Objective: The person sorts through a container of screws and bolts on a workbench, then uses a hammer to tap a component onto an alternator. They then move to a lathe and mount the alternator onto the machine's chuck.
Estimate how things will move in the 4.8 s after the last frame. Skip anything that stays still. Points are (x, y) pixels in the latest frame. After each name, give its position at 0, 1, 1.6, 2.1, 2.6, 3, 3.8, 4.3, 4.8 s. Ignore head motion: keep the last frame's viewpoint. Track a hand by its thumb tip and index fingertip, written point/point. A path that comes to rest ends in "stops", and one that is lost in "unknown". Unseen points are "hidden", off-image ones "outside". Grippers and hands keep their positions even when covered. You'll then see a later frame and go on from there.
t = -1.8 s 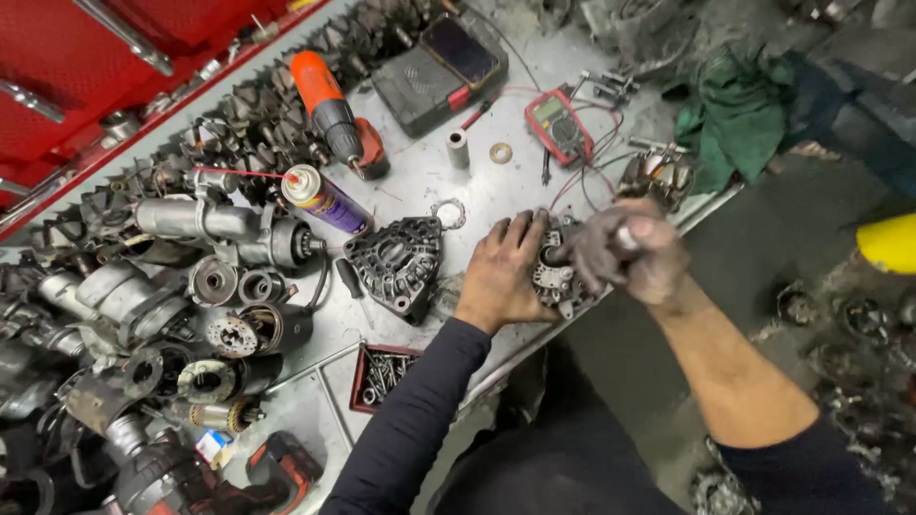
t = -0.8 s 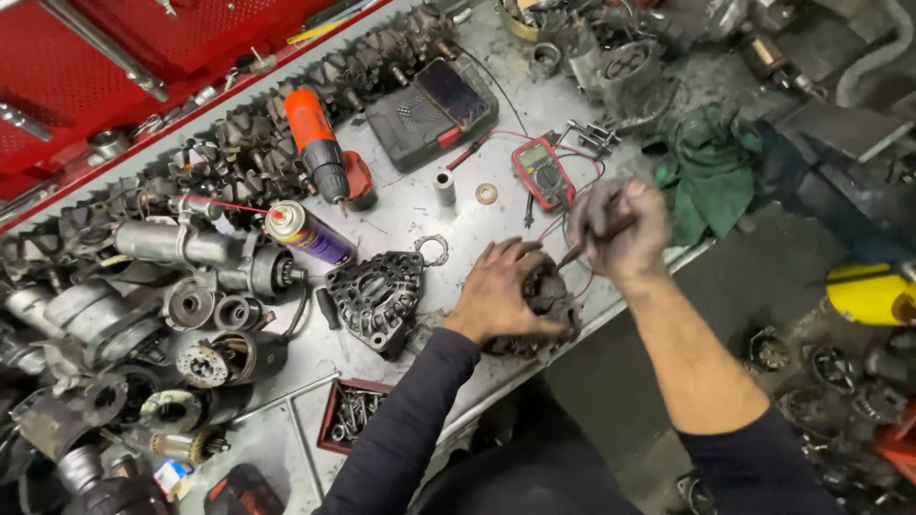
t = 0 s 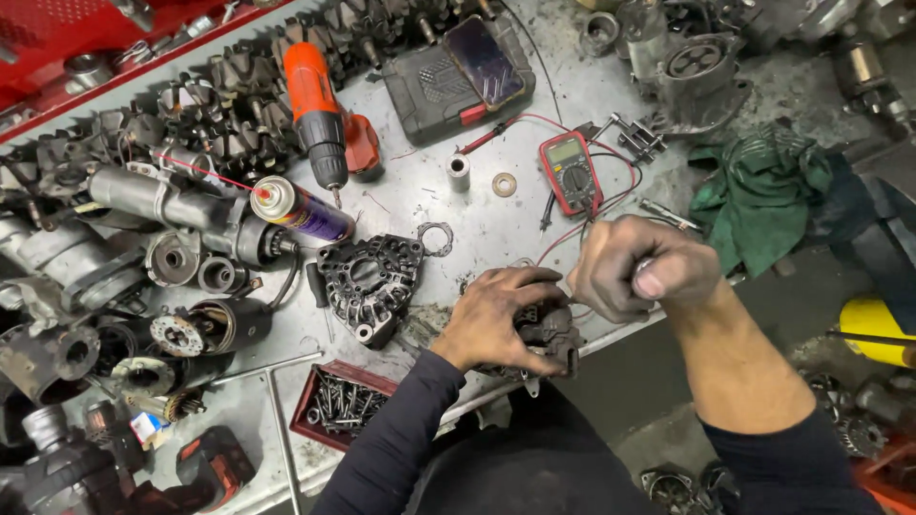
long screwdriver with reddish handle: (613, 276) (595, 296) (578, 308) (573, 343) (579, 211) (533, 220) (507, 268) stops
red plastic screw bin: (343, 406) (343, 406) (343, 406) (343, 406) (343, 406) (343, 406) (350, 437) stops
left hand: (556, 372)/(560, 300) (565, 368)/(541, 275) (574, 374)/(529, 269) (583, 369)/(534, 280) (491, 463)/(465, 444) (354, 494)/(342, 495) (381, 480)/(348, 412) (373, 467)/(355, 431) (372, 470)/(351, 423)
right hand: (655, 290)/(653, 307) (642, 287)/(631, 318) (617, 269)/(596, 305) (600, 350)/(599, 353) (608, 150)/(606, 151) (564, 171)/(567, 160) (556, 393)/(570, 376) (389, 468)/(397, 406) (389, 473)/(383, 427)

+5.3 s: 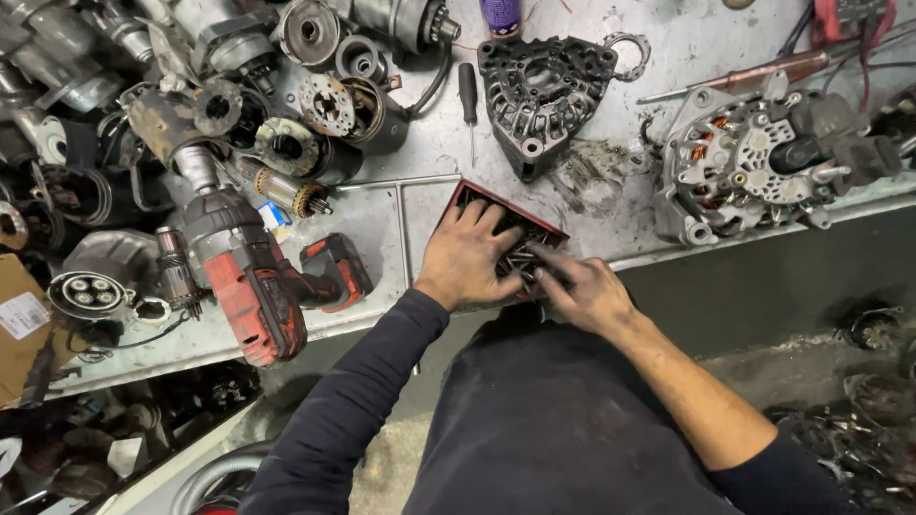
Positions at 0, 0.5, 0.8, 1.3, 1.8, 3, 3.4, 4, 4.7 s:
left hand: (519, 280)/(515, 231) (518, 277)/(498, 240) (518, 281)/(506, 235) (519, 280)/(498, 236) (520, 275)/(503, 235) (530, 283)/(515, 246) (522, 278)/(521, 209) (519, 276)/(512, 237) (520, 248)/(518, 220)
right hand: (538, 278)/(534, 245) (528, 275)/(531, 229) (527, 279)/(538, 247) (534, 281)/(544, 248) (533, 282)/(533, 245) (544, 290)/(540, 268) (545, 252)/(547, 236) (539, 269)/(539, 245) (544, 270)/(558, 224)

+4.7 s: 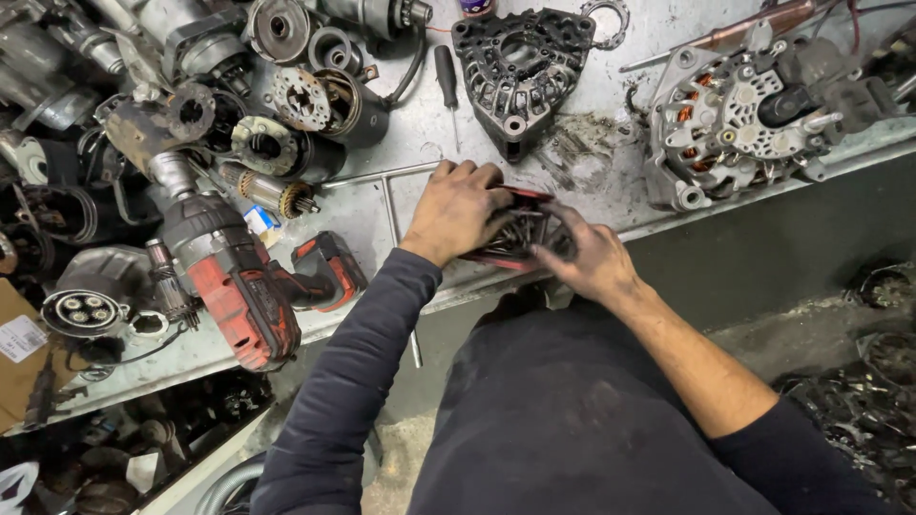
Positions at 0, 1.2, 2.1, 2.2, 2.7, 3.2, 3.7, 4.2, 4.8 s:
red plastic screw bin: (512, 226) (490, 228) (485, 224) (484, 224) (487, 224) (485, 226) (490, 228) (485, 229) (494, 247)
left hand: (510, 231)/(506, 203) (513, 274)/(504, 205) (522, 266)/(492, 190) (520, 269)/(494, 206) (516, 262)/(488, 214) (505, 262)/(479, 232) (511, 243)/(484, 231) (501, 272)/(478, 191) (522, 256)/(461, 210)
right hand: (537, 252)/(547, 203) (532, 217)/(537, 187) (513, 181)/(519, 170) (508, 180)/(513, 165) (509, 189)/(508, 174) (509, 188)/(512, 175) (507, 187)/(511, 179) (559, 222)/(552, 197) (524, 278)/(546, 200)

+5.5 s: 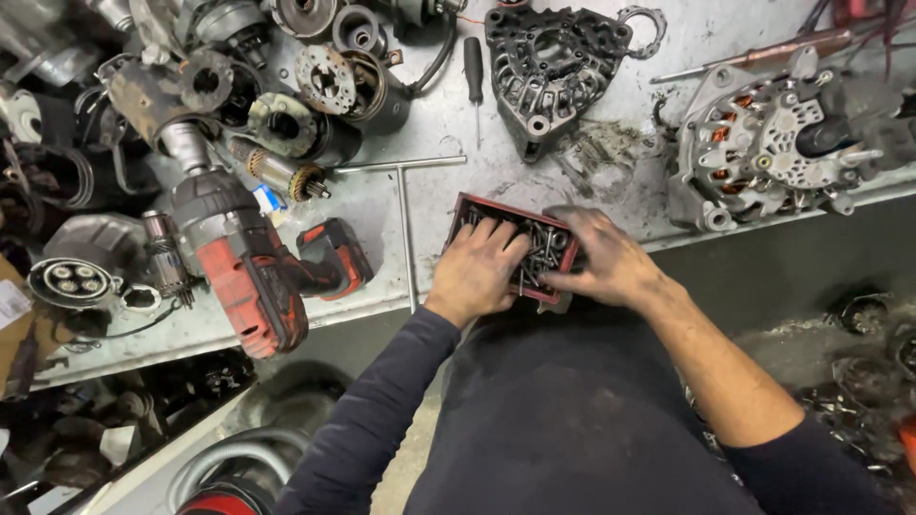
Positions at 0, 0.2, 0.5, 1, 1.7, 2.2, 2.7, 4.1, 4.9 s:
left hand: (506, 296)/(521, 244) (507, 291)/(517, 255) (511, 278)/(514, 257) (511, 285)/(512, 260) (527, 299)/(515, 222) (522, 300)/(500, 246) (520, 295)/(525, 240) (515, 298)/(525, 233) (523, 301)/(517, 229)
right hand: (548, 282)/(557, 212) (551, 264)/(551, 236) (552, 292)/(538, 224) (554, 290)/(523, 243) (538, 307)/(541, 259) (548, 296)/(545, 278) (548, 296)/(545, 268) (543, 287)/(540, 269) (554, 242)/(560, 225)

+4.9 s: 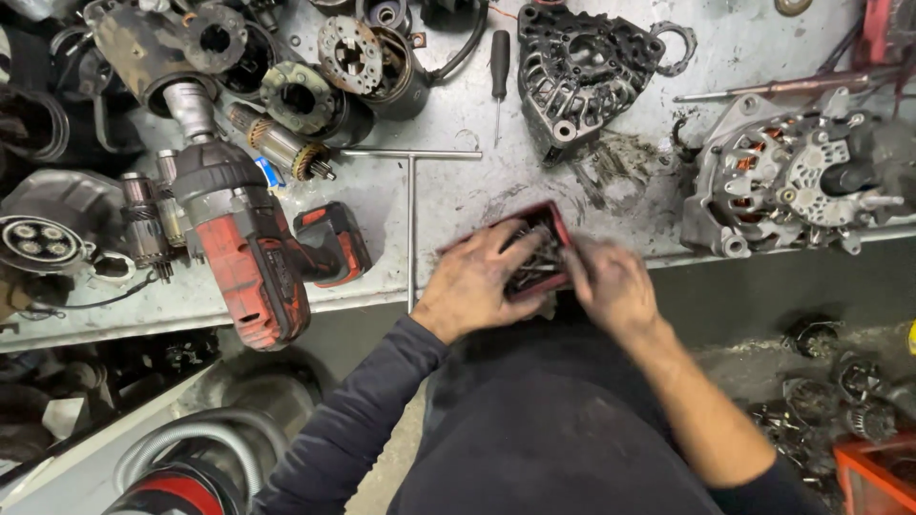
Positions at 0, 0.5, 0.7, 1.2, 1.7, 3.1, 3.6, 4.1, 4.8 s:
red plastic screw bin: (510, 257) (527, 238) (527, 228) (508, 196) (498, 188) (536, 225) (546, 219) (542, 223) (544, 231)
pile of screws and bolts: hidden (529, 231) (522, 214) (486, 191) (450, 169) (457, 173) stops
left hand: (536, 311)/(538, 238) (539, 300)/(478, 204) (518, 266)/(480, 177) (457, 166)/(456, 152) (479, 194)/(458, 164) (540, 275)/(539, 258) (540, 272)/(503, 224) (542, 276)/(539, 230) (551, 293)/(556, 237)
right hand: (567, 254)/(573, 237) (591, 210)/(596, 193) (554, 233)/(578, 183) (517, 185)/(557, 180) (505, 176)/(572, 163) (577, 231)/(590, 205) (589, 239)/(604, 211) (576, 248)/(600, 219) (578, 281)/(612, 230)

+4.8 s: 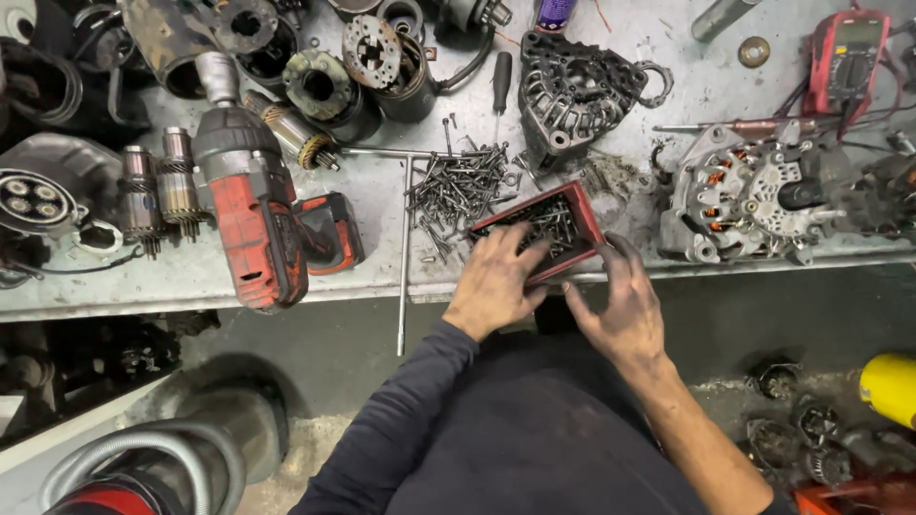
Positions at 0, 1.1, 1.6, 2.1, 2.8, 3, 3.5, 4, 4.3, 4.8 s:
left hand: (540, 298)/(548, 244) (547, 279)/(544, 217) (530, 298)/(543, 272) (512, 255)/(493, 242) (474, 237)/(462, 220) (487, 251)/(460, 225) (508, 306)/(489, 267) (441, 273)/(430, 252) (449, 287)/(445, 268) (441, 243)/(430, 219)
right hand: (567, 286)/(600, 239) (579, 283)/(592, 259) (588, 293)/(610, 276) (578, 304)/(590, 278) (556, 331)/(558, 314) (558, 320)/(558, 300) (536, 237)/(506, 210) (534, 248)/(532, 222) (537, 246)/(549, 232) (540, 283)/(552, 257)

